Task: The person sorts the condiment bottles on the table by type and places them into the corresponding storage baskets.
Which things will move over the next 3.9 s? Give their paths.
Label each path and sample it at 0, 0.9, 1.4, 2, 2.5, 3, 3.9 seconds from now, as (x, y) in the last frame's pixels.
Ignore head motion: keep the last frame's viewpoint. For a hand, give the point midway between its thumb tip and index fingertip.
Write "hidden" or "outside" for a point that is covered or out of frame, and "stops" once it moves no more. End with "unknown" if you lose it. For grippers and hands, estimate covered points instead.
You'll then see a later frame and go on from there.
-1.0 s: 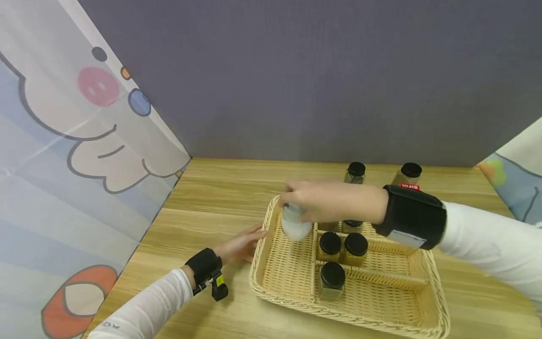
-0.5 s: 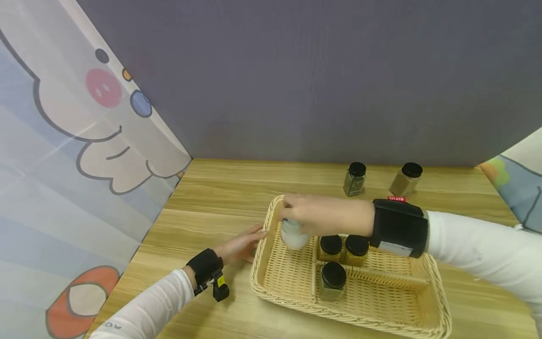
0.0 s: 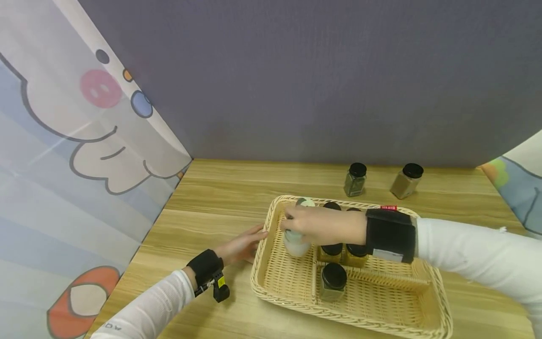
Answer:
right hand: (292, 240) (296, 247) (298, 248) (297, 245) (296, 245) (297, 223) (330, 179)

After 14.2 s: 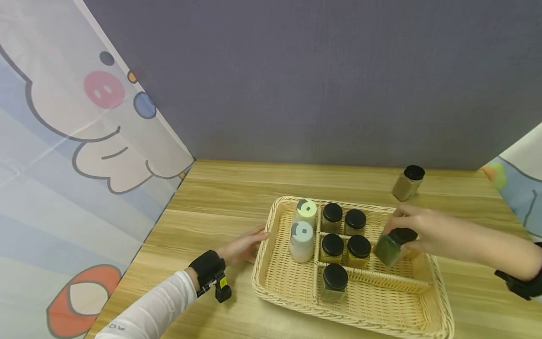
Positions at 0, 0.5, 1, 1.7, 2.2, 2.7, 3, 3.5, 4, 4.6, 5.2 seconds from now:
black-lidded jar of green spice: (395, 246) (394, 253) (393, 262) (384, 281) (374, 287) (368, 292) (365, 292) stops
right hand: (400, 248) (401, 256) (401, 265) (390, 289) (381, 299) (374, 303) (371, 305) (369, 308) (368, 309) (368, 307) (366, 304)

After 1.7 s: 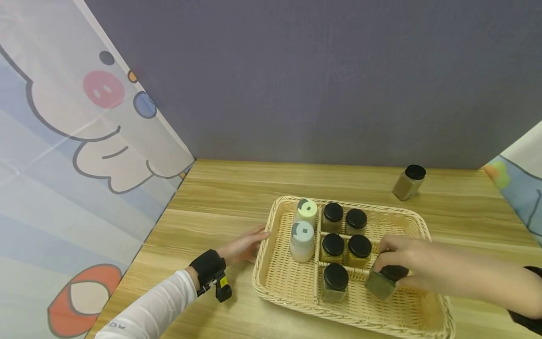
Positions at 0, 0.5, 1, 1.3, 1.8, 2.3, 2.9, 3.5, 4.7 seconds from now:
black-lidded jar of green spice: (384, 281) (375, 287) (368, 291) (365, 292) stops
right hand: (391, 289) (382, 299) (375, 303) (372, 305) (370, 308) (369, 310) (368, 307) (366, 304) (376, 239)

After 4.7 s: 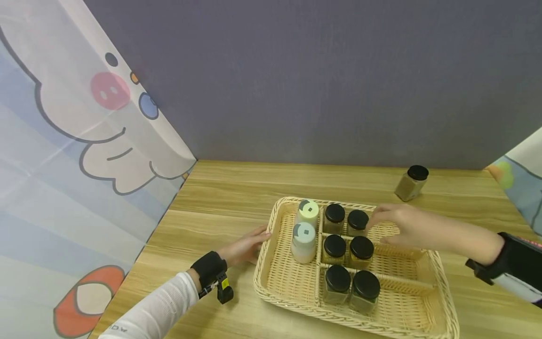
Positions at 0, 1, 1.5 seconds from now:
right hand: (378, 241) (399, 196) unknown

